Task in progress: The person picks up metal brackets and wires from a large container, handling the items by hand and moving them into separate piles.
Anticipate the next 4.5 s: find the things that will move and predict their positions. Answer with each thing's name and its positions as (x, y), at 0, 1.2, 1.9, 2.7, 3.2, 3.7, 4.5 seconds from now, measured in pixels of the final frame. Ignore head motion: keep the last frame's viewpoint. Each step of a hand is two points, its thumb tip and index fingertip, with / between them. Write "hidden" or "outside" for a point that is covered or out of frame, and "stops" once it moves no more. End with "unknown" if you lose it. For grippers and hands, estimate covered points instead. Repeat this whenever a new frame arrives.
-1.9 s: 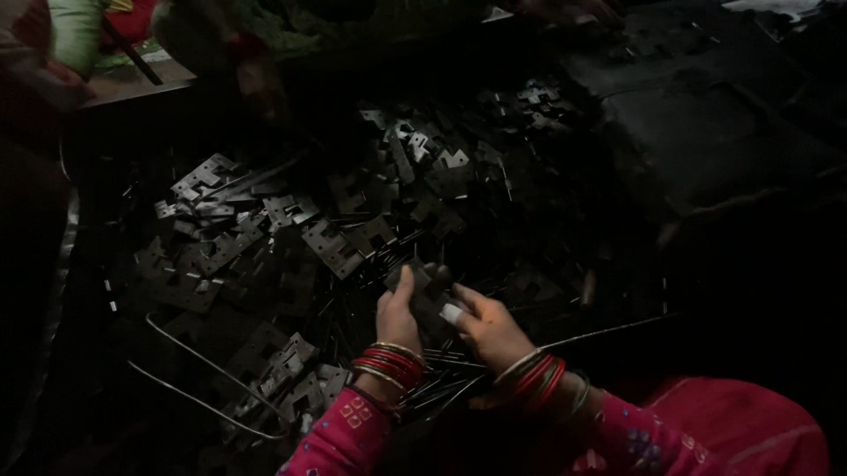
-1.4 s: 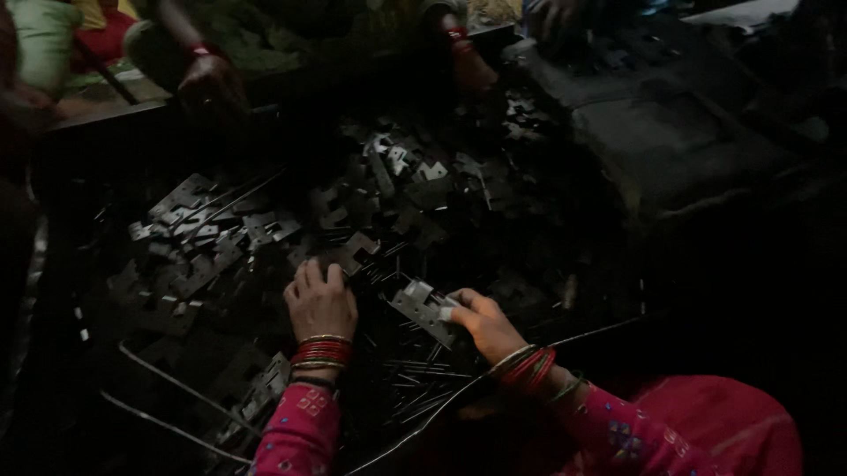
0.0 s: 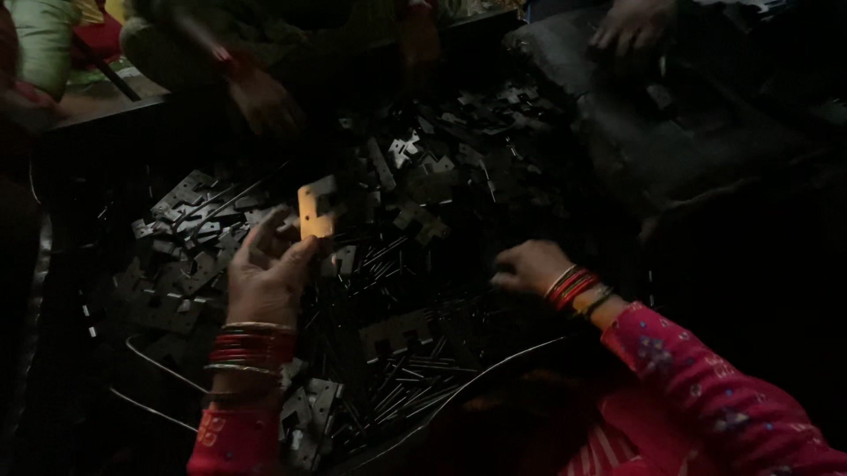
notched metal hinge plate: (318, 209) (338, 274) (387, 288) (450, 266) (628, 57) (637, 91) hidden
notched metal hinge plate: (495, 264) (466, 253) (428, 252) (467, 258) (645, 55) (653, 88) hidden
notched metal hinge plate: hidden hidden hidden hidden (421, 329) (442, 300) (443, 330)
left hand: (306, 243)/(287, 213) (352, 253)/(366, 253) (388, 273)/(408, 263) (403, 324)/(401, 304) (403, 335)/(395, 313) (432, 300)/(445, 287) (434, 347)/(428, 338)
right hand: (498, 282)/(503, 263) (476, 264)/(480, 261) (440, 273)/(449, 268) (467, 276)/(464, 265) (629, 69)/(642, 52) (502, 249)/(513, 231) (506, 288)/(513, 253)

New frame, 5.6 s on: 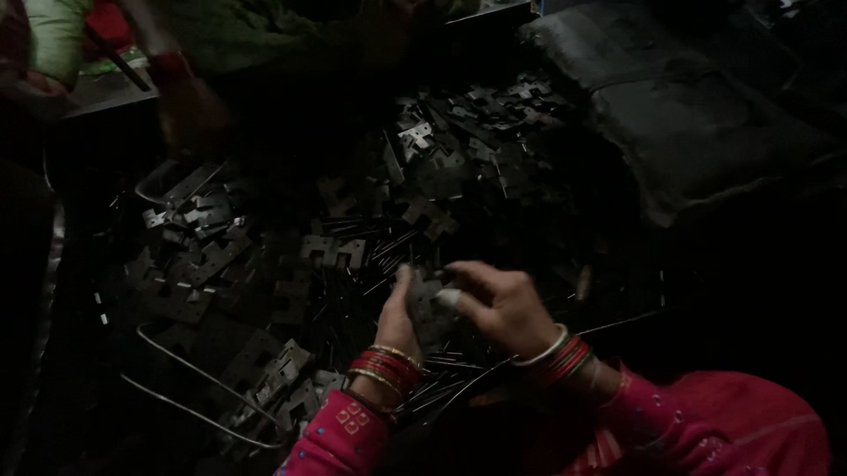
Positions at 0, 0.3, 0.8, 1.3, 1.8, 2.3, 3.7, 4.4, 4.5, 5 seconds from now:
notched metal hinge plate: (423, 304) (427, 298) (444, 289) (647, 64) (656, 91) (656, 91) hidden hidden hidden hidden
notched metal hinge plate: (443, 296) (445, 292) (460, 283) (664, 61) (673, 89) (673, 89) hidden hidden hidden hidden
notched metal hinge plate: hidden hidden hidden (376, 278) (449, 282) (435, 310) (397, 288) (414, 289) (422, 292) (449, 293)
notched metal hinge plate: hidden hidden hidden hidden hidden (504, 281) (466, 256) (435, 291) (441, 288) (463, 287)
left hand: (402, 267)/(439, 274) (421, 269)/(443, 274) (362, 270)/(349, 247) (367, 262)/(364, 250) (450, 314)/(460, 277) (426, 331)/(422, 320) (418, 282)/(425, 279) (396, 261)/(424, 258) (402, 262)/(434, 258) (308, 287)/(286, 279)
right hand: (447, 299)/(445, 272) (454, 315)/(448, 298) (458, 303)/(454, 291) (649, 82)/(672, 64) (498, 274)/(497, 245) (500, 295)/(502, 275) (497, 259)/(488, 268) (448, 301)/(454, 282) (460, 292)/(459, 278) (467, 296)/(461, 289)

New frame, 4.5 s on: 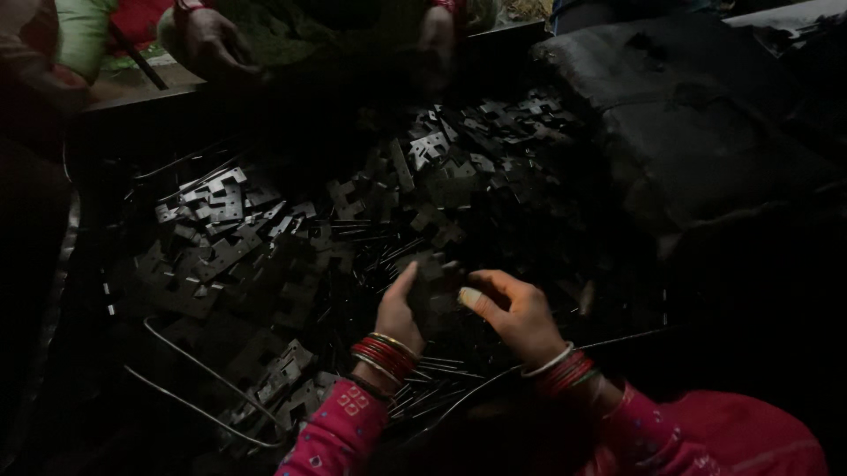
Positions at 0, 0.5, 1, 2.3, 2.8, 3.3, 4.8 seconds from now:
notched metal hinge plate: (430, 294) (457, 296) (649, 72) hidden hidden hidden hidden
notched metal hinge plate: (450, 291) (472, 291) (664, 70) hidden hidden hidden hidden
notched metal hinge plate: hidden (301, 256) (317, 241) (470, 339) (464, 333) (373, 259) (487, 240)
notched metal hinge plate: hidden hidden (526, 294) (530, 237) (518, 278) (514, 267) (503, 236)
left hand: (412, 264)/(444, 261) (317, 284)/(296, 275) (280, 227)/(306, 224) (449, 346)/(445, 343) (443, 342)/(443, 340) (372, 236)/(388, 242) (350, 261)/(323, 250)
right hand: (469, 295)/(468, 281) (475, 300)/(469, 293) (663, 77)/(668, 74) (547, 222)/(539, 209) (520, 284)/(520, 263) (523, 264)/(518, 251) (503, 263)/(496, 249)

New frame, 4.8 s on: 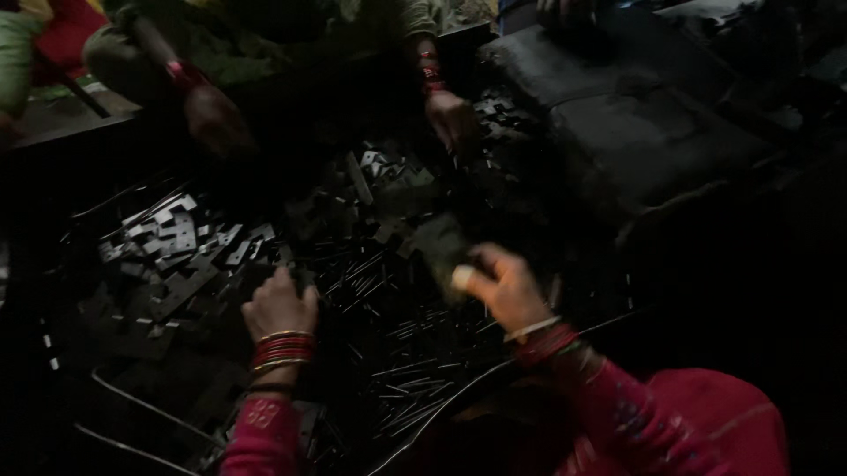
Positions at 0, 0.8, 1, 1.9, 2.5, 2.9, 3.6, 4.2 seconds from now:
notched metal hinge plate: (441, 258) (601, 102) (601, 102) hidden hidden hidden hidden hidden
notched metal hinge plate: (457, 251) (615, 100) (615, 100) hidden hidden hidden hidden hidden
notched metal hinge plate: (294, 275) (327, 265) (276, 236) (377, 340) (335, 284) (392, 319) (405, 316) (487, 193)
notched metal hinge plate: hidden hidden hidden hidden (492, 272) (438, 299) (421, 316) (503, 191)
left hand: (312, 285)/(282, 276) (287, 264)/(279, 240) (270, 274)/(272, 241) (359, 351)/(358, 349) (353, 277)/(359, 278) (393, 283)/(420, 292) (388, 277)/(424, 278) (399, 328)/(379, 310)
right hand: (463, 277)/(457, 262) (487, 289)/(501, 279) (511, 340)/(487, 302) (471, 278)/(472, 270) (485, 255)/(486, 272) (450, 309)/(445, 304) (430, 328)/(421, 308) (509, 214)/(516, 192)

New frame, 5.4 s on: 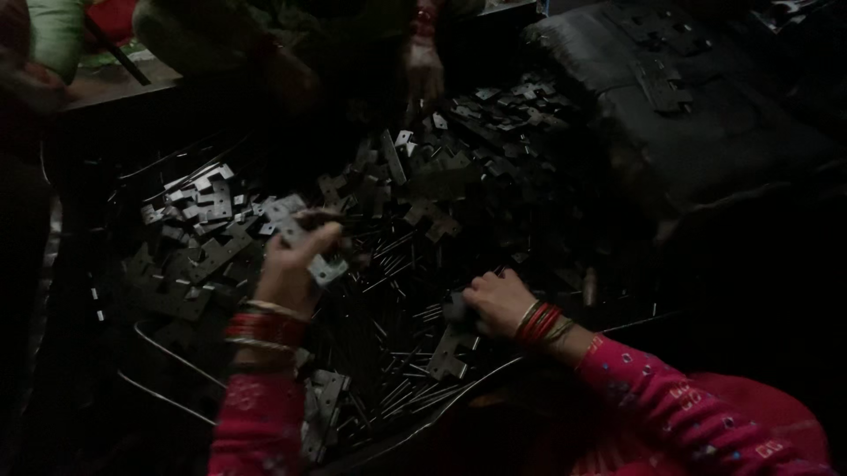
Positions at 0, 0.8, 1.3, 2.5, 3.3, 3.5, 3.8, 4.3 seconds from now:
notched metal hinge plate: (304, 238) (354, 257) (368, 269) (451, 278) (627, 93) (647, 95) stops
notched metal hinge plate: (458, 309) (479, 283) (478, 277) (467, 272) (646, 88) (663, 92) stops
notched metal hinge plate: hidden hidden hidden hidden (264, 261) (329, 263) (423, 275) (417, 327)
notched metal hinge plate: (450, 353) (450, 353) (450, 353) (450, 353) (450, 353) (450, 353) (455, 346) (475, 270)
left hand: (331, 229)/(335, 222) (368, 253)/(360, 251) (381, 254)/(393, 257) (328, 256)/(292, 248) (227, 235)/(257, 231) (264, 239)/(311, 245) (424, 283)/(411, 241) (405, 341)/(402, 340)
right hand: (482, 323)/(474, 302) (471, 290)/(477, 282) (471, 277)/(476, 274) (473, 291)/(466, 285) (647, 83)/(664, 81) (592, 106)/(637, 80) (462, 339)/(450, 314) (471, 292)/(481, 270)

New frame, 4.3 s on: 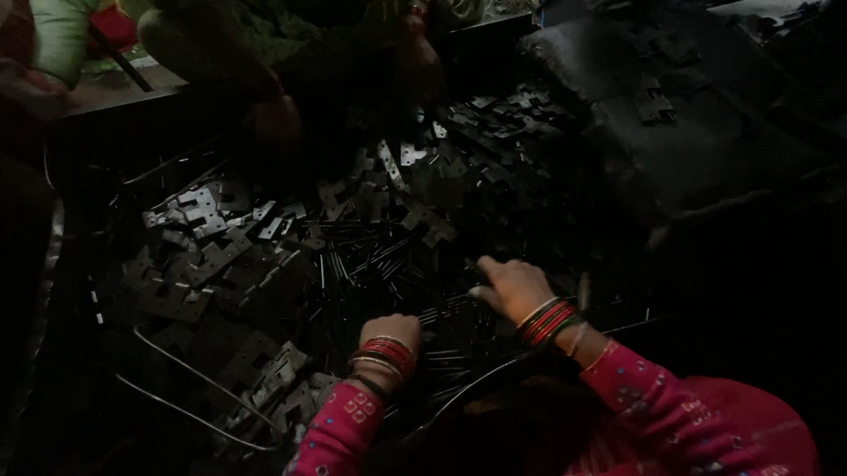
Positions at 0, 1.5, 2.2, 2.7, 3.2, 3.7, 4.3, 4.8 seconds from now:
notched metal hinge plate: (421, 331) (431, 294) (464, 272) (637, 85) (653, 106) hidden hidden hidden
notched metal hinge plate: (479, 274) (445, 286) (479, 269) (653, 80) (670, 102) hidden hidden hidden
notched metal hinge plate: hidden hidden (311, 256) (232, 262) (422, 274) (461, 339) (399, 283) (427, 293)
notched metal hinge plate: hidden hidden hidden hidden hidden (479, 264) (459, 244) (446, 288)
left hand: (408, 344)/(405, 343) (402, 251)/(401, 257) (326, 258)/(317, 254) (197, 235)/(244, 227) (445, 282)/(440, 302) (446, 343)/(444, 341) (403, 261)/(422, 258) (413, 268)/(446, 267)
right hand: (474, 295)/(484, 274) (455, 305)/(451, 293) (470, 291)/(468, 274) (651, 82)/(661, 79) (485, 302)/(480, 268) (496, 273)/(504, 263) (475, 265)/(470, 262) (471, 293)/(469, 280)

